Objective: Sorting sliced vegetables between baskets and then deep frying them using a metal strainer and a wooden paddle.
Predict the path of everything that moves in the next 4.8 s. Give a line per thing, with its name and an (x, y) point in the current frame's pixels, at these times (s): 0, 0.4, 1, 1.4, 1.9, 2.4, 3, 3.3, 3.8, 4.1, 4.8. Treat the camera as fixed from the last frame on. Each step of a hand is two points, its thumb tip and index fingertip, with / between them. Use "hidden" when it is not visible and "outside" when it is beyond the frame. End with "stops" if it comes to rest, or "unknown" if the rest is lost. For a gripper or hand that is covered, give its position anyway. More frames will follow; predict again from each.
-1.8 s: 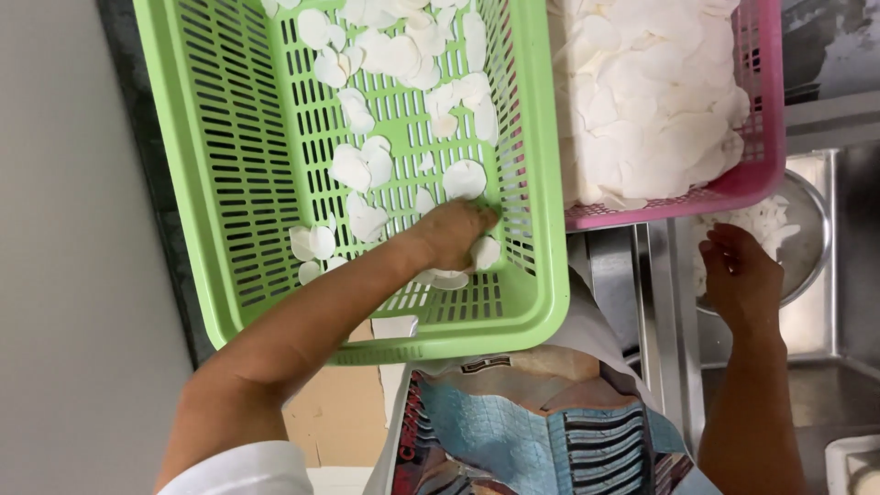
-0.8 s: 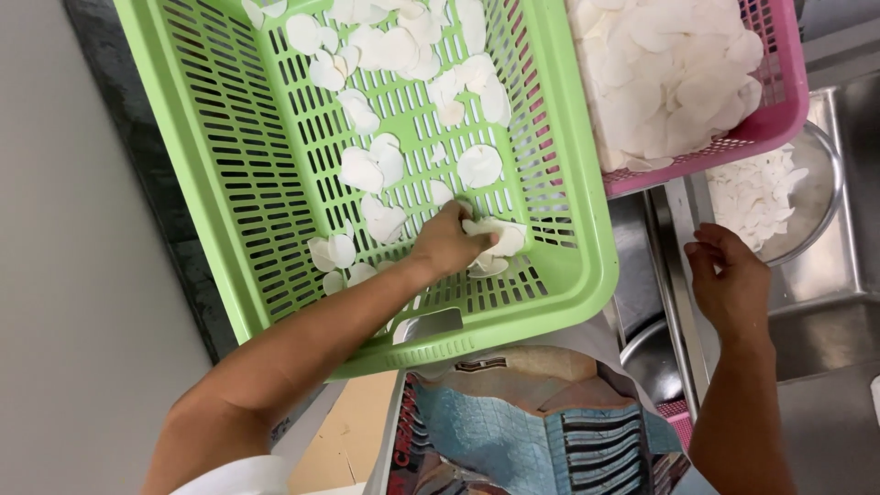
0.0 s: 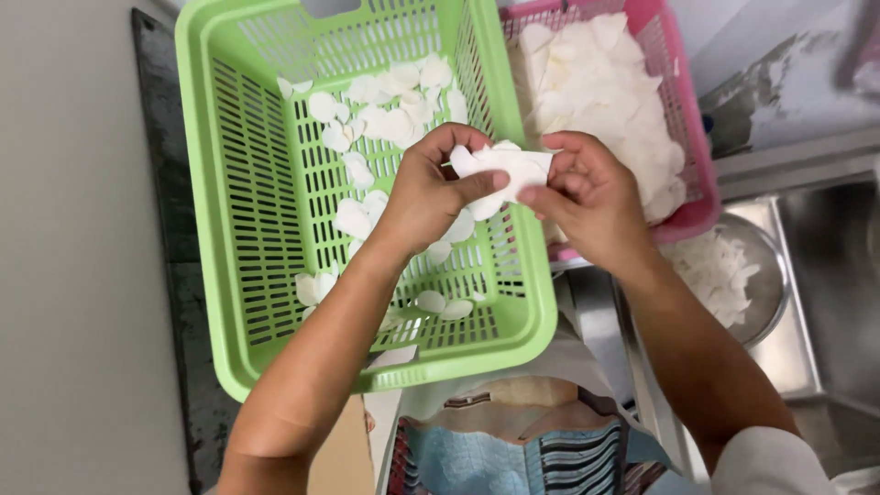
bunch of white vegetable slices: (500, 173) (527, 102) (566, 97) (557, 104) (536, 106) (556, 119) (578, 139) (580, 145) (571, 130) (572, 128) (571, 103)
left hand: (505, 178)/(486, 149) (535, 101)/(494, 57) (569, 76)/(562, 48) (564, 87)/(556, 56) (539, 83)/(539, 68) (555, 85)/(562, 79) (587, 124)/(571, 96) (590, 135)/(582, 103) (588, 103)/(579, 91) (586, 110)/(574, 92) (555, 76)/(552, 83)
right hand: (534, 189)/(554, 143) (615, 86)/(606, 81) (626, 39)/(647, 30) (610, 55)/(611, 48) (597, 78)/(587, 72) (612, 63)/(604, 62) (596, 101)/(595, 85) (593, 99)/(595, 87) (614, 93)/(606, 81) (607, 100)/(606, 70) (612, 104)/(611, 95)

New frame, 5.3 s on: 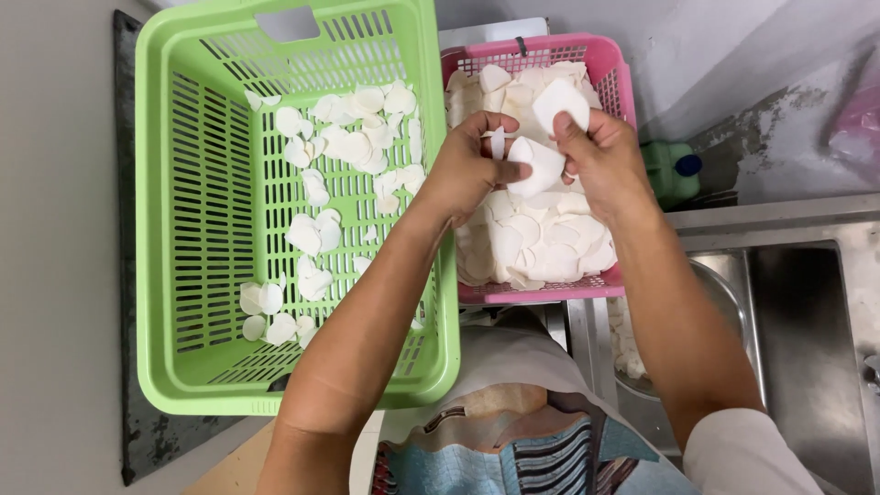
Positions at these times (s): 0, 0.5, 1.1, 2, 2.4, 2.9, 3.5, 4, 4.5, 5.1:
bunch of white vegetable slices: (533, 165) (530, 152) (525, 126) hidden hidden hidden hidden hidden hidden hidden
small white vegetable scrap: hidden hidden hidden (581, 220) (644, 258) hidden hidden hidden hidden hidden
left hand: (530, 159)/(514, 132) (514, 139)/(520, 138) (507, 128)/(514, 128) (555, 163)/(572, 167) (541, 177)/(559, 151) (502, 149)/(517, 139) (452, 285)/(462, 279) outside outside outside
right hand: (561, 113)/(554, 130) (543, 137)/(545, 145) (555, 113)/(560, 144) (571, 192)/(570, 190) (651, 241)/(644, 223) (702, 296)/(703, 291) (584, 158)/(586, 145) (359, 459)/(351, 439) (323, 460)/(328, 444) (246, 483)/(257, 473)

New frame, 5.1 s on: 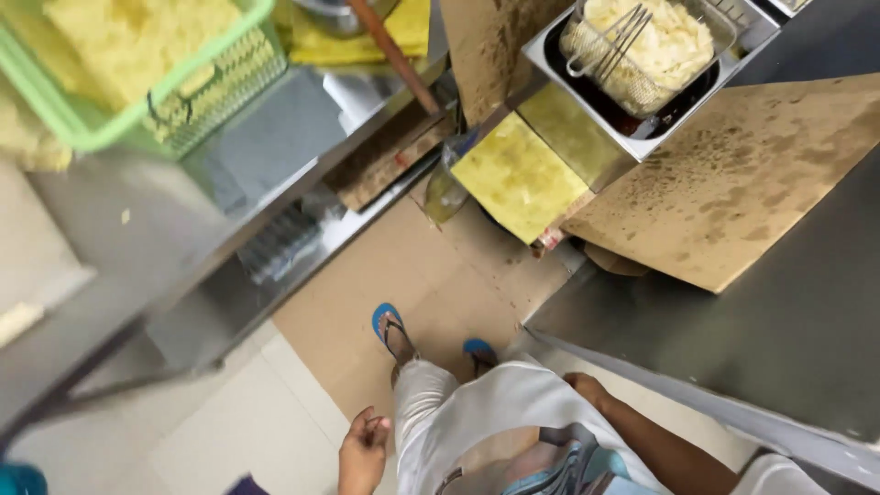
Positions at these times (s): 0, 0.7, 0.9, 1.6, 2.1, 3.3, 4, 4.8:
wire fryer basket of chips: (643, 49) (643, 49) (651, 40) (683, 28) (683, 10) (638, 54) (675, 43) (663, 49)
left hand: (386, 417)/(373, 405) (454, 122)/(460, 116) (500, 91)/(503, 83) (593, 72)/(585, 72) (556, 92)/(586, 37) (558, 82)/(580, 61) (545, 94)/(569, 70) (564, 89)/(583, 65)
right hand: (560, 388)/(556, 384) (605, 96)/(592, 93) (635, 25)/(613, 19) (640, 22)/(613, 34) (607, 37)/(575, 47) (601, 42)/(575, 53) (593, 53)/(559, 69) (606, 49)/(580, 61)

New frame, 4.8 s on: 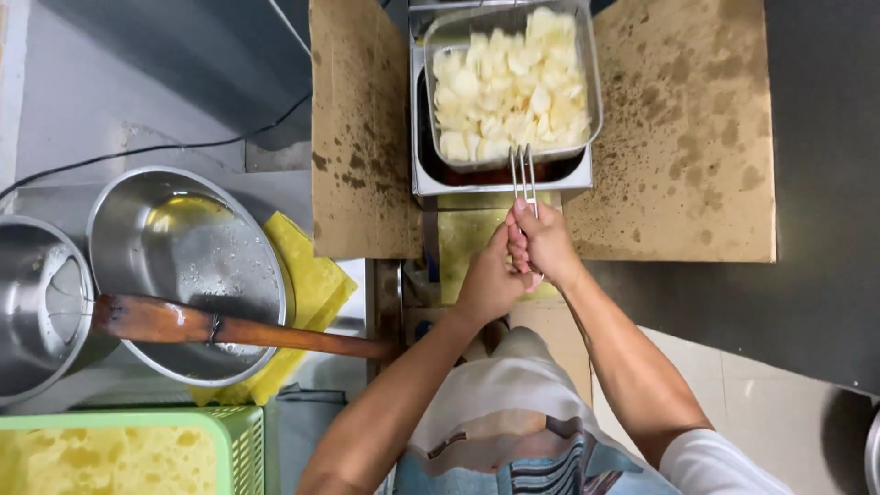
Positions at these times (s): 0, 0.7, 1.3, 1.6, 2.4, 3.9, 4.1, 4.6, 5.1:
wire fryer basket of chips: (512, 87) (519, 61) (534, 48) (532, 73) (172, 113) (46, 284) (76, 295) stops
mesh skimmer with long wooden paddle handle: (216, 329) (216, 329) (216, 329) (216, 329) (216, 329) (241, 293) (245, 300) (473, 261) (650, 141)
left hand: (535, 279)/(524, 241) (534, 268)/(515, 217) (451, 306)/(442, 273) (341, 369)/(332, 349) (274, 425)/(284, 414) (368, 368)/(367, 371) (375, 371)/(370, 356) (432, 387)/(439, 368) (333, 387)/(343, 403)
right hand: (521, 201)/(508, 224) (521, 199)/(511, 219) (551, 193)/(543, 214) (538, 199)/(534, 217) (221, 315)/(245, 322) (24, 409)/(26, 370) (62, 379)/(25, 338) (532, 311)/(535, 311) (724, 169)/(696, 127)

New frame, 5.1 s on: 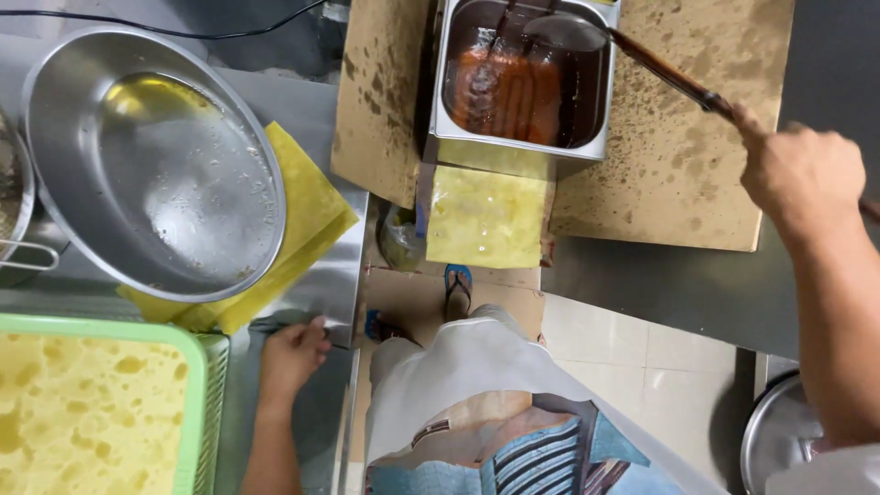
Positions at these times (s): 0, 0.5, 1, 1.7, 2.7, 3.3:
mesh skimmer with long wooden paddle handle: (712, 100) (681, 52) (624, 146) (576, 150) (644, 132) (611, 140)
left hand: (318, 321)/(325, 341) (301, 327)/(313, 351) (301, 327)/(314, 350) (304, 332)/(316, 350) (305, 327)/(315, 348) (307, 325)/(315, 345)
right hand: (758, 145)/(736, 104) (742, 53)/(710, 37) (664, 161)/(666, 149) (604, 185)/(617, 171) (680, 162)/(693, 145) (641, 169)/(646, 142)

